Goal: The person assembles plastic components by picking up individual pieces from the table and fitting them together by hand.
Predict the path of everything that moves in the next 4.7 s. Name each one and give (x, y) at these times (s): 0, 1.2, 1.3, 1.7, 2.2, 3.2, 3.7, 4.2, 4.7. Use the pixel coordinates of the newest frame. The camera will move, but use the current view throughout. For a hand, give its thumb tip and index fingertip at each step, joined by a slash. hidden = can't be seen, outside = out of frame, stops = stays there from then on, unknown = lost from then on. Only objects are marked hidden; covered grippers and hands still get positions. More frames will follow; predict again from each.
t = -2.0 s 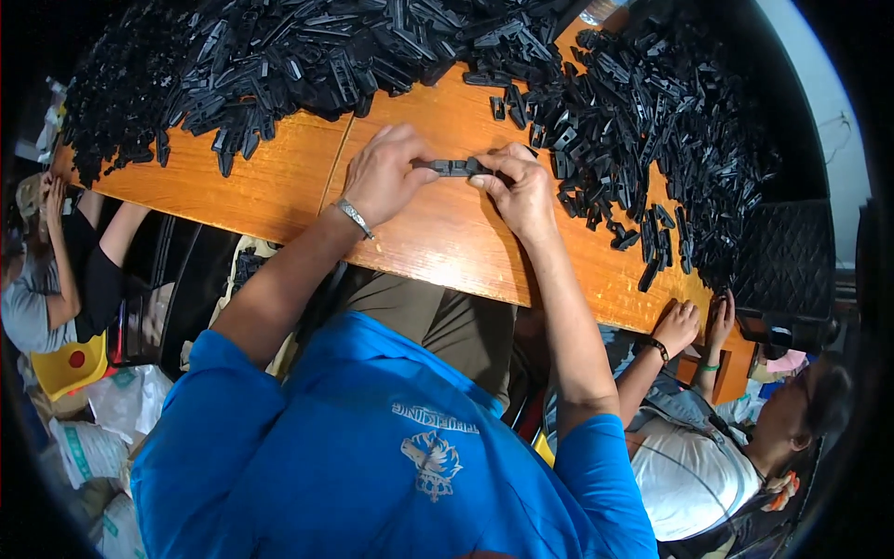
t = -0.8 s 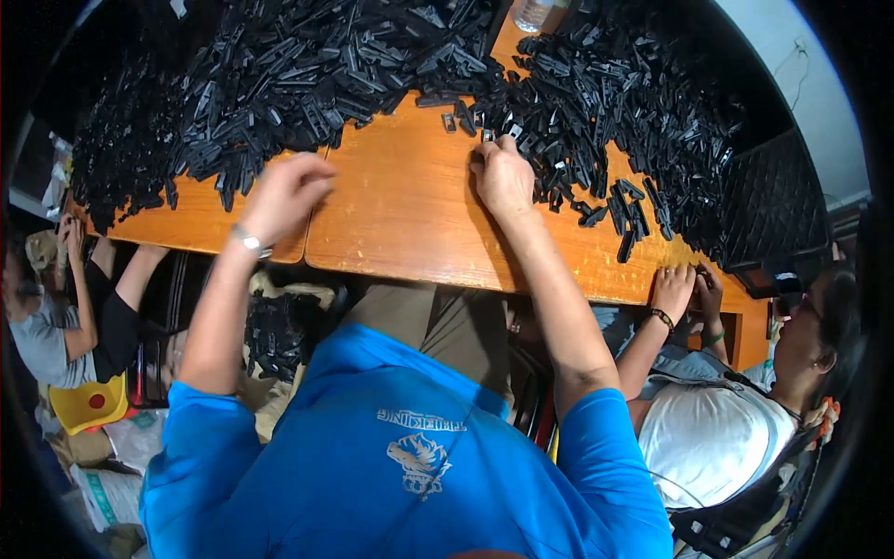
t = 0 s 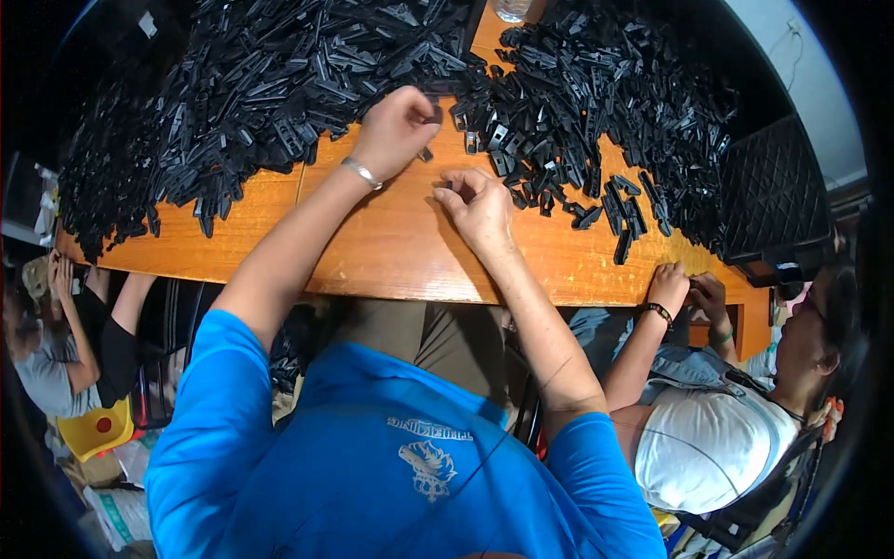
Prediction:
long black plastic clip body: (426, 115) (319, 242) (272, 276) hidden hidden hidden hidden hidden hidden
short black plastic clip lever: (447, 184) (334, 245) (284, 282) hidden hidden hidden hidden hidden hidden
long black plastic clip body: hidden hidden hidden (408, 103) (407, 128) (373, 214) (339, 241) hidden hidden
short black plastic clip lever: (425, 154) (425, 154) (425, 154) (418, 172) (429, 198) (397, 209) (354, 244) hidden hidden
long black plastic clip body: hidden hidden hidden hidden hidden (426, 163) (426, 163) (426, 167) (404, 192)
left hand: (431, 133)/(428, 122) (308, 248)/(308, 236) (273, 254)/(280, 239) (402, 121)/(409, 103) (407, 164)/(409, 150) (373, 223)/(369, 212) (328, 253)/(323, 242) (426, 177)/(417, 153) (402, 189)/(393, 177)
right hand: (440, 197)/(448, 180) (374, 235)/(370, 220) (388, 224)/(382, 207) (431, 180)/(423, 172) (422, 209)/(429, 193) (409, 221)/(409, 203) (371, 246)/(372, 233) (465, 146)/(470, 136) (475, 192)/(470, 182)

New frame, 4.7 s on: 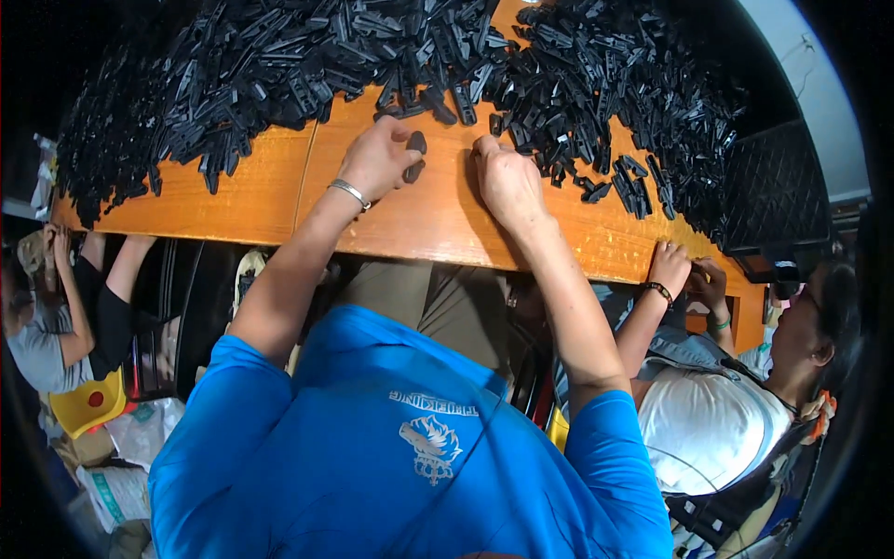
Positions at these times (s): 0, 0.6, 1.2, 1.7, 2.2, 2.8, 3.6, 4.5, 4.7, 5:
long black plastic clip body: (413, 157) (411, 170) (414, 175) (404, 164) (380, 187) hidden hidden hidden hidden hidden
short black plastic clip lever: (478, 151) (459, 155) (448, 177) (428, 159) (399, 189) hidden hidden hidden hidden hidden
long black plastic clip body: (402, 110) (402, 110) (402, 110) (402, 110) (402, 110) (391, 113) (402, 188) (384, 180) (312, 235) hidden
short black plastic clip lever: hidden hidden hidden hidden hidden (507, 165) (443, 185) (402, 176) (326, 238) hidden
left hand: (412, 153)/(403, 141) (395, 154)/(404, 143) (399, 180)/(394, 169) (393, 173)/(386, 164) (360, 197)/(355, 187) (381, 124)/(381, 109) (388, 189)/(388, 176) (376, 188)/(375, 179) (303, 226)/(308, 214) (399, 136)/(411, 124)
right hand: (486, 159)/(481, 150) (461, 169)/(468, 158) (445, 186)/(447, 165) (436, 168)/(433, 150) (423, 190)/(424, 174) (519, 174)/(515, 159) (446, 192)/(447, 179) (397, 192)/(398, 176) (406, 202)/(407, 184) (490, 165)/(488, 144)

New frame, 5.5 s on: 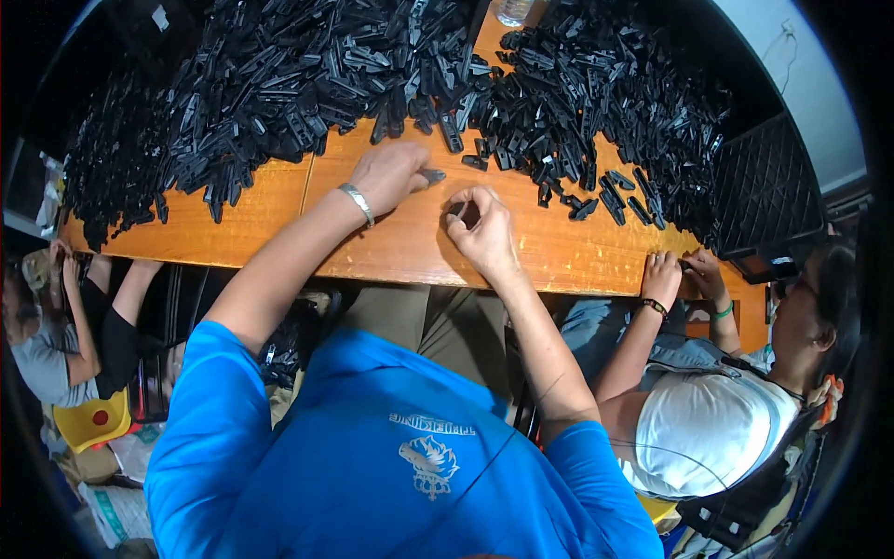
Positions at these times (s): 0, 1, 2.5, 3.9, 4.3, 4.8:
long black plastic clip body: (429, 176) (399, 199) hidden hidden hidden hidden
short black plastic clip lever: (461, 211) (420, 195) hidden hidden hidden hidden
long black plastic clip body: (397, 117) (397, 117) (371, 166) hidden hidden hidden
short black plastic clip lever: (475, 162) (475, 162) (450, 213) hidden hidden hidden
long black plastic clip body: hidden hidden (394, 116) (394, 116) (395, 127) (392, 163)
short black plastic clip lever: hidden hidden hidden hidden (471, 166) (462, 190)
long black plastic clip body: hidden hidden hidden hidden (405, 94) (393, 139)
left hand: (421, 177)/(419, 167) (399, 206)/(394, 194) (360, 167)/(356, 158) (350, 179)/(356, 155) (396, 141)/(395, 116) (375, 155)/(370, 149)
right hand: (453, 220)/(455, 205) (432, 202)/(426, 190) (452, 221)/(458, 208) (470, 152)/(476, 141) (475, 174)/(478, 166) (463, 193)/(462, 177)

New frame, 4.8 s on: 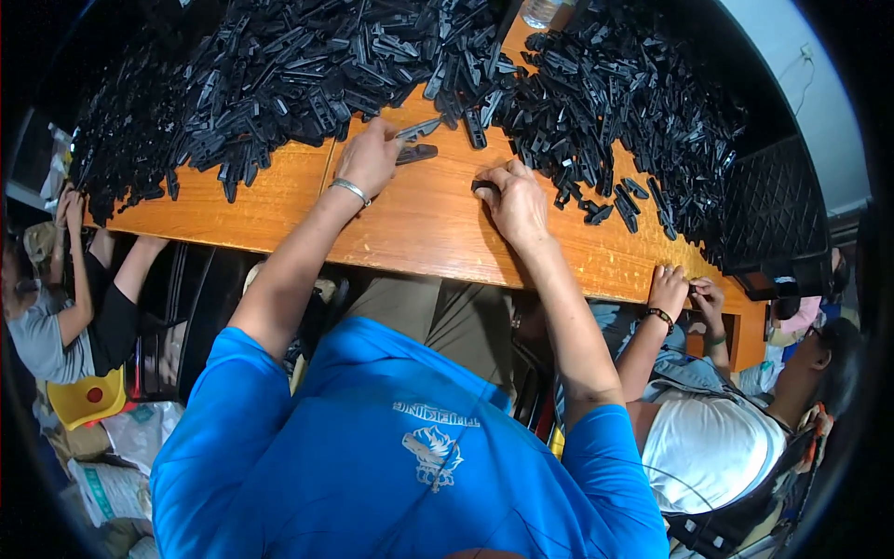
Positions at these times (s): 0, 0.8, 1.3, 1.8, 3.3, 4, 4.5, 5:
long black plastic clip body: (415, 154) (428, 183) (423, 187) (343, 219) hidden hidden hidden hidden
short black plastic clip lever: (483, 186) (474, 202) (456, 191) (358, 221) hidden hidden hidden hidden
long black plastic clip body: (418, 130) (420, 129) (420, 129) (420, 129) (432, 175) (436, 189) (433, 195) (429, 202)
short black plastic clip lever: hidden hidden hidden hidden hidden (533, 162) (472, 190) (449, 200)
left hand: (399, 145)/(393, 138) (416, 173)/(424, 161) (419, 194)/(414, 182) (327, 227)/(329, 215) (435, 177)/(434, 154) (421, 194)/(418, 181) (417, 201)/(418, 185) (431, 204)/(425, 201)
right hand: (484, 189)/(484, 173) (477, 211)/(479, 198) (454, 202)/(459, 184) (416, 206)/(420, 194) (508, 173)/(515, 158) (521, 160)/(530, 154) (472, 192)/(484, 189) (434, 216)/(441, 197)

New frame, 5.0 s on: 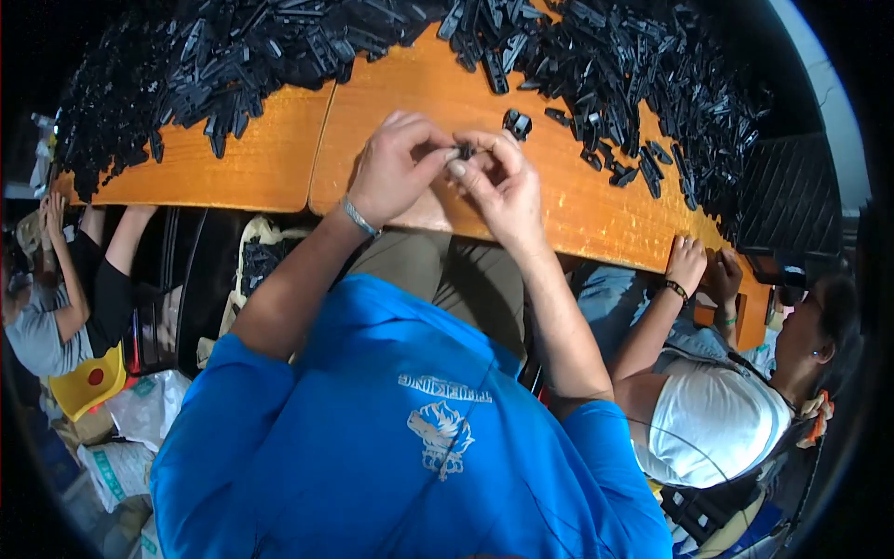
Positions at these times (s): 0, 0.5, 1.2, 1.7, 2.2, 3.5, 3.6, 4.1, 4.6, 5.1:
long black plastic clip body: (444, 151) (438, 145) (307, 212) hidden hidden hidden hidden hidden hidden hidden
short black plastic clip lever: (467, 150) (471, 146) (324, 213) hidden hidden hidden hidden hidden hidden hidden
long black plastic clip body: (496, 73) (496, 73) (496, 73) (494, 79) (452, 88) hidden hidden hidden hidden hidden
long black plastic clip body: hidden hidden hidden hidden hidden (461, 53) (461, 53) (451, 90) (429, 126) (419, 129)
short black plastic clip lever: hidden hidden hidden hidden hidden (527, 136) (527, 136) (504, 146) (494, 138) (451, 128)
left hand: (446, 154)/(439, 150) (426, 152)/(424, 133) (288, 213)/(297, 195) (481, 85)/(496, 74) (455, 96)/(451, 79) (335, 136)/(350, 121) (401, 96)/(416, 83) (446, 90)/(444, 81) (421, 117)/(419, 105) (406, 137)/(402, 125)
right hand: (449, 166)/(458, 145) (468, 159)/(473, 138) (460, 169)/(456, 151) (523, 134)/(530, 122) (524, 124)/(537, 114) (523, 144)/(522, 124) (531, 147)/(528, 128) (510, 155)/(510, 144) (492, 150)/(498, 136) (452, 138)/(453, 120)

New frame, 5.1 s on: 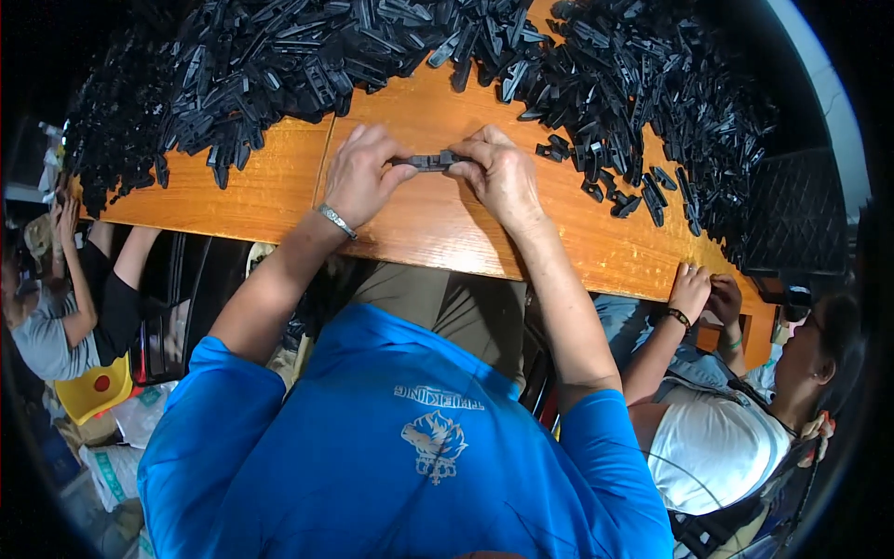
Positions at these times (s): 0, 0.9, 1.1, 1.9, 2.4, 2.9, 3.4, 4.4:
long black plastic clip body: (461, 73) (461, 73) (465, 64) (443, 145) (422, 153) (393, 173) hidden hidden
short black plastic clip lever: (549, 152) (540, 153) (535, 154) (485, 177) (455, 149) (412, 174) hidden hidden
long black plastic clip body: hidden hidden hidden (444, 67) (444, 67) (444, 67) (444, 67) (415, 125)
short black plastic clip lever: hidden hidden hidden hidden hidden (595, 190) (579, 156) (494, 152)
left hand: (407, 169)/(403, 157) (435, 109)/(427, 92) (469, 80)/(449, 70) (424, 140)/(433, 126) (418, 165)/(413, 150) (386, 186)/(377, 170) (411, 134)/(415, 108) (395, 130)/(392, 122)
right hand: (453, 169)/(455, 151) (545, 157)/(543, 151) (532, 158)/(536, 154) (484, 187)/(489, 168) (457, 161)/(460, 144) (416, 183)/(418, 169) (573, 159)/(584, 150) (484, 170)/(498, 158)

